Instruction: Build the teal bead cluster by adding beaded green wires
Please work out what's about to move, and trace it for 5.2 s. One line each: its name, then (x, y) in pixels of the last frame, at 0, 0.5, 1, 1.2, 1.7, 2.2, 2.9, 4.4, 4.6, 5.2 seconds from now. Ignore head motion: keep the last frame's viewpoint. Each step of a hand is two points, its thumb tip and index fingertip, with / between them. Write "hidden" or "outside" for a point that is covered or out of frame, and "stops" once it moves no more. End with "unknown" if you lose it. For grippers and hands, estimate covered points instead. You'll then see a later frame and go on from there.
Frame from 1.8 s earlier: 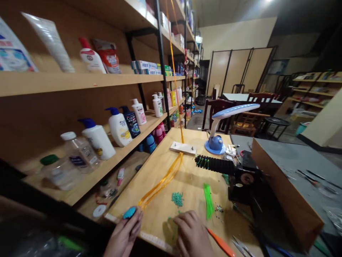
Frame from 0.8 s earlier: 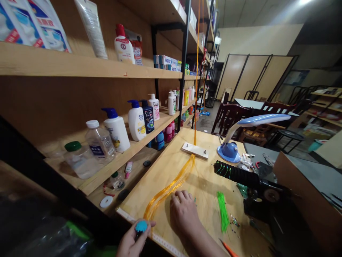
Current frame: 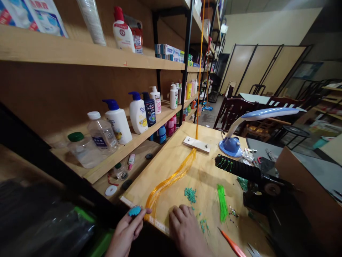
teal bead cluster: (135, 211) (136, 211) (139, 211) (140, 212) (143, 216) (155, 219) (196, 197) (195, 193) stops
left hand: (147, 209)/(150, 212) (148, 210)/(150, 213) (151, 209)/(153, 213) (151, 210)/(153, 213) (154, 215)/(155, 221) (165, 220)/(167, 226) (207, 202)/(205, 207) (207, 199)/(200, 201) (208, 200)/(200, 202) (208, 200)/(202, 198)
right hand: (172, 223)/(168, 217) (171, 231)/(166, 224) (176, 245)/(169, 236) (178, 245)/(169, 238) (176, 241)/(171, 240) (187, 230)/(184, 235) (207, 208)/(208, 217) (204, 203)/(205, 210) stops

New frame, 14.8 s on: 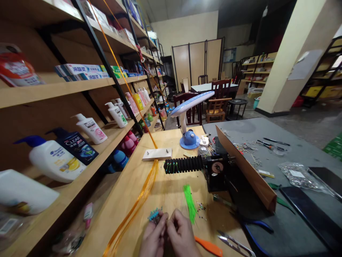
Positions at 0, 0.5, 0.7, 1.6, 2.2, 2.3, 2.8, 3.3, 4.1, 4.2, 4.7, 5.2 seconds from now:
teal bead cluster: (154, 215) (154, 215) (154, 215) (154, 215) (155, 215) (155, 215) (155, 215) (155, 214) (155, 214) (154, 214) (159, 221) (170, 225)
left hand: (168, 216)/(164, 213) (168, 215)/(165, 214) (167, 215)/(164, 213) (168, 215)/(165, 213) (169, 215)/(166, 214) (169, 216)/(166, 214) (167, 216)/(166, 214) (166, 215)/(165, 213) (166, 216)/(166, 214) (167, 215)/(167, 215) (171, 226)/(172, 220) (180, 229)/(181, 227)
right hand: (166, 217)/(171, 229) (166, 217)/(171, 229) (166, 216)/(171, 228) (165, 217)/(171, 229) (166, 217)/(173, 230) (166, 217)/(173, 230) (167, 217)/(172, 229) (166, 217)/(172, 230) (166, 218)/(171, 231) (167, 220)/(170, 232) (195, 238)/(189, 232) (212, 219)/(207, 222)

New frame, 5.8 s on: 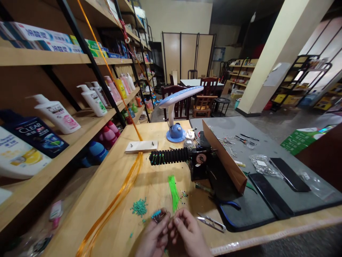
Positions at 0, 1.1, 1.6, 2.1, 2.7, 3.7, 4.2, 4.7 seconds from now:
left hand: (169, 214)/(168, 215) (169, 215)/(167, 214) (170, 217)/(168, 214) (171, 215)/(172, 223) (172, 215)/(174, 214) (174, 213)/(174, 211) (174, 211)/(171, 211) (173, 210)/(171, 210)
right hand: (175, 217)/(174, 222) (175, 215)/(174, 220) (171, 216)/(175, 223) (172, 216)/(176, 223) (205, 210)/(202, 210) (179, 217)/(177, 225) (178, 215)/(175, 222) (177, 214)/(174, 221)

